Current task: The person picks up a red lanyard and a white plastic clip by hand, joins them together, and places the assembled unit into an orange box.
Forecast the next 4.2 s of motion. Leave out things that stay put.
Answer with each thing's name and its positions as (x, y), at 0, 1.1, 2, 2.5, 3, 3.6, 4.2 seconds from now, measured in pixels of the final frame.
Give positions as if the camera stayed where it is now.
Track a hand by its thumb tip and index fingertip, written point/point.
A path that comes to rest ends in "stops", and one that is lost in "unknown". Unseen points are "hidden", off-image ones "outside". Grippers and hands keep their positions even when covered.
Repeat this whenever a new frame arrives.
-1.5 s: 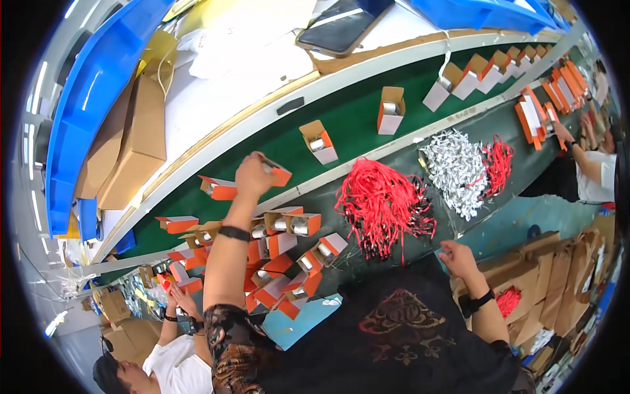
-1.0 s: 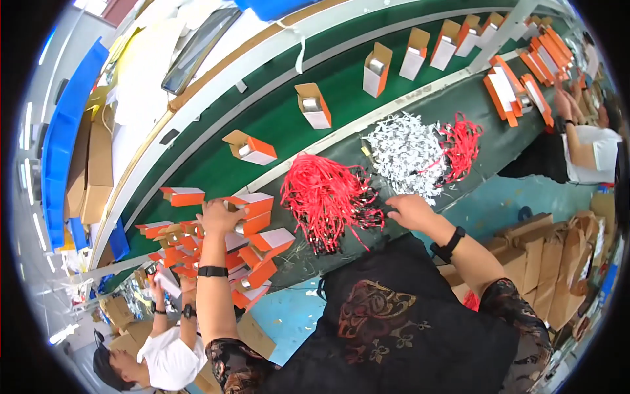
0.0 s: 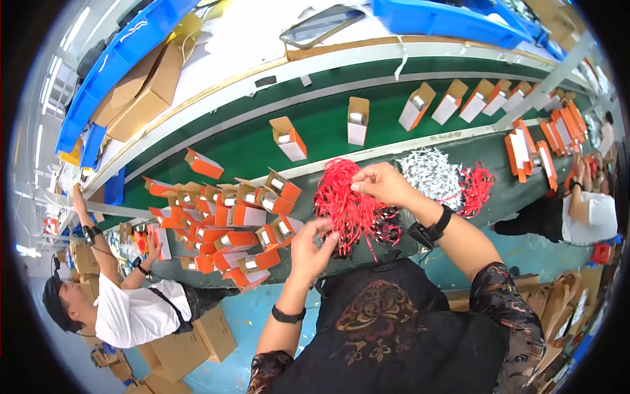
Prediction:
red lanyard: (350, 194) (361, 268) (394, 259) (378, 228) (375, 227) (397, 238) (354, 239)
left hand: (335, 235)/(328, 220) (385, 256)/(381, 236) (401, 262)/(404, 242) (370, 223)/(364, 220) (384, 227)/(385, 208) (359, 244)/(361, 254) (354, 236)/(352, 242)
right hand: (354, 186)/(353, 187) (394, 266)/(391, 263) (395, 256)/(393, 250) (400, 230)/(397, 214) (402, 231)/(393, 242) (430, 217)/(426, 222) (429, 185)/(428, 183)

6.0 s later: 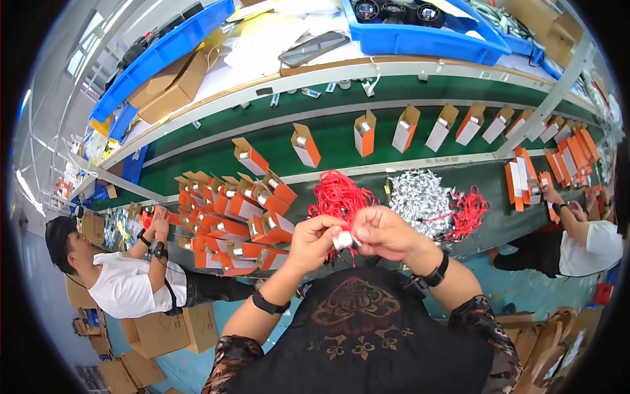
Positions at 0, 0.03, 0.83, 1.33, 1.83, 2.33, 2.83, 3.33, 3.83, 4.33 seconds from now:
red lanyard: (350, 244) (347, 237) (336, 206) (347, 151) (344, 138) (335, 135) (335, 135) (335, 135) (335, 135) hidden
white plastic clip: (343, 239) (339, 225) (337, 204) (344, 144) (342, 138) (341, 132) (341, 132) (341, 132) hidden hidden
red lanyard: hidden hidden hidden hidden hidden hidden (335, 242) (340, 234) (372, 202) (339, 199)
left hand: (342, 228)/(343, 226) (342, 226)/(345, 222) (328, 205)/(337, 203) (343, 140)/(344, 144) (342, 128)/(340, 141) (326, 195)/(329, 195) (310, 263)/(310, 261) (308, 251)/(305, 245) (356, 220)/(362, 217) (326, 200)/(333, 200)
right hand: (361, 230)/(357, 234) (359, 223)/(355, 227) (350, 221)/(341, 210) (382, 213)/(380, 204) (401, 218)/(401, 213) (371, 223)/(371, 221) (335, 245)/(341, 239) (343, 231)/(344, 235) (394, 191)/(396, 199) (397, 231)/(394, 227)

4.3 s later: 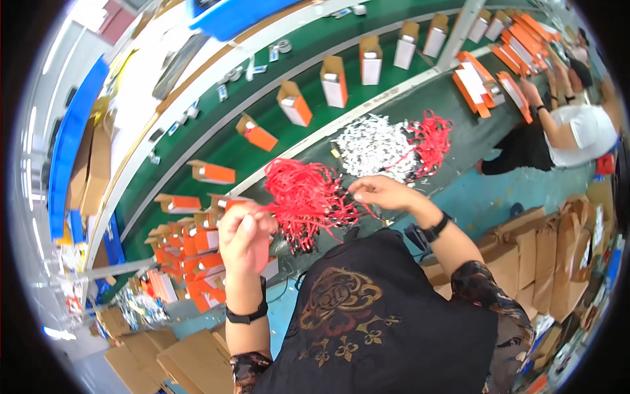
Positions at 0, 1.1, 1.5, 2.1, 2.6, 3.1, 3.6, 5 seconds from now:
red lanyard: (264, 210) (304, 227) (275, 236) (284, 266) (291, 256) (269, 226) (259, 139) (247, 129)
white plastic clip: hidden (318, 176) (292, 217) (301, 216) (309, 215) (291, 220) (270, 152) hidden
left hand: (249, 220)/(258, 213) (300, 216)/(289, 209) (303, 221)/(285, 219) (305, 244)/(309, 241) (313, 239)/(314, 238) (285, 207)/(289, 194) (265, 156)/(265, 146) (290, 204)/(286, 202)
right hand: (360, 196)/(355, 192) (329, 169)/(323, 166) (306, 218)/(305, 212) (326, 223)/(326, 219) (329, 217)/(323, 215) (306, 223)/(303, 218) (319, 157)/(317, 152) (391, 220)/(391, 216)

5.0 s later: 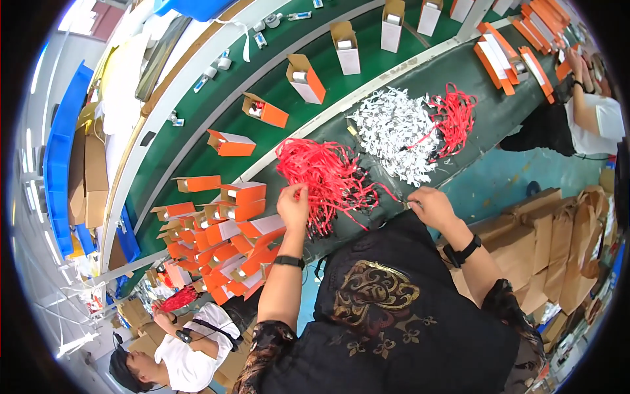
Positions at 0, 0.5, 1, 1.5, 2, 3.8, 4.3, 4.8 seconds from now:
red lanyard: (299, 192) (255, 223) (232, 296) (335, 253) (345, 238) (287, 237) (341, 231) (349, 225)
white plastic clip: hidden hidden hidden hidden hidden (322, 246) (345, 247) (348, 200)
left hand: (304, 189)/(300, 187) (236, 220)/(236, 214) (125, 296)/(119, 293) (331, 231)/(315, 207) (311, 250)/(324, 242) (267, 212)/(253, 212) (330, 209)/(325, 197) (368, 226)/(363, 200)
right hand: (412, 205)/(412, 200) (390, 204)/(389, 199) (302, 253)/(295, 247) (332, 268)/(320, 278) (372, 209)/(358, 184) (337, 236)/(326, 234) (350, 247)/(354, 238) (349, 215)/(341, 188)

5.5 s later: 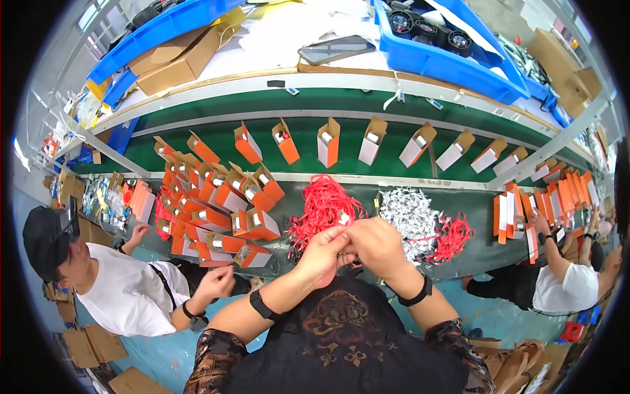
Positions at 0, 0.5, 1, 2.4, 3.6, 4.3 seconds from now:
red lanyard: (346, 236) (331, 167) (328, 130) (300, 135) stops
white plastic clip: (345, 220) (328, 188) (317, 141) hidden hidden hidden
red lanyard: hidden hidden hidden (338, 225) (358, 250) (334, 243)
left hand: (350, 236)/(357, 234) (326, 183)/(330, 178) (308, 123)/(317, 140) (289, 258)/(289, 253) (353, 263)/(362, 226) (335, 242)/(333, 247)
right hand: (352, 238)/(352, 229) (354, 234)/(345, 217) (376, 245)/(375, 233) (340, 219)/(340, 223) (362, 243)/(377, 242) (397, 208)/(399, 213)

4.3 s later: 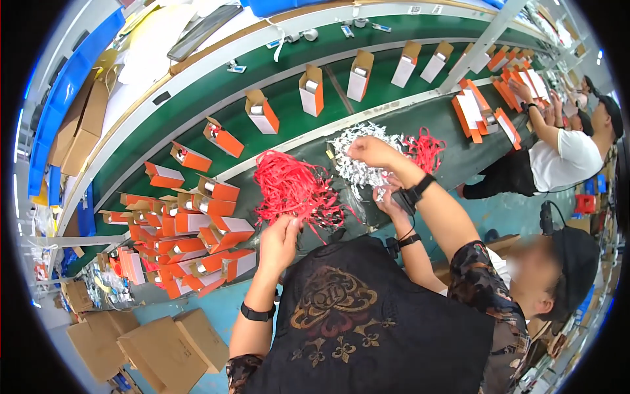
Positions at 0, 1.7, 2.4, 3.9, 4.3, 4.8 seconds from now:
open orange and white box: (263, 114) (263, 114) (263, 114) (263, 114) (229, 131) (225, 138)
red lanyard: (296, 222) (280, 220) (282, 204) (223, 131) (220, 132) (217, 134)
white plastic clip: (346, 153) (265, 214) (273, 199) (221, 127) hidden hidden
left hand: (296, 221)/(298, 226) (256, 212)/(287, 198) (283, 202)/(284, 196) (210, 123)/(211, 122) (225, 141)/(223, 129) (255, 217)/(242, 191)
right hand: (346, 154)/(352, 158) (279, 217)/(280, 215) (286, 201)/(283, 197) (341, 186)/(339, 182) (362, 206)/(361, 202) (299, 216)/(299, 208)

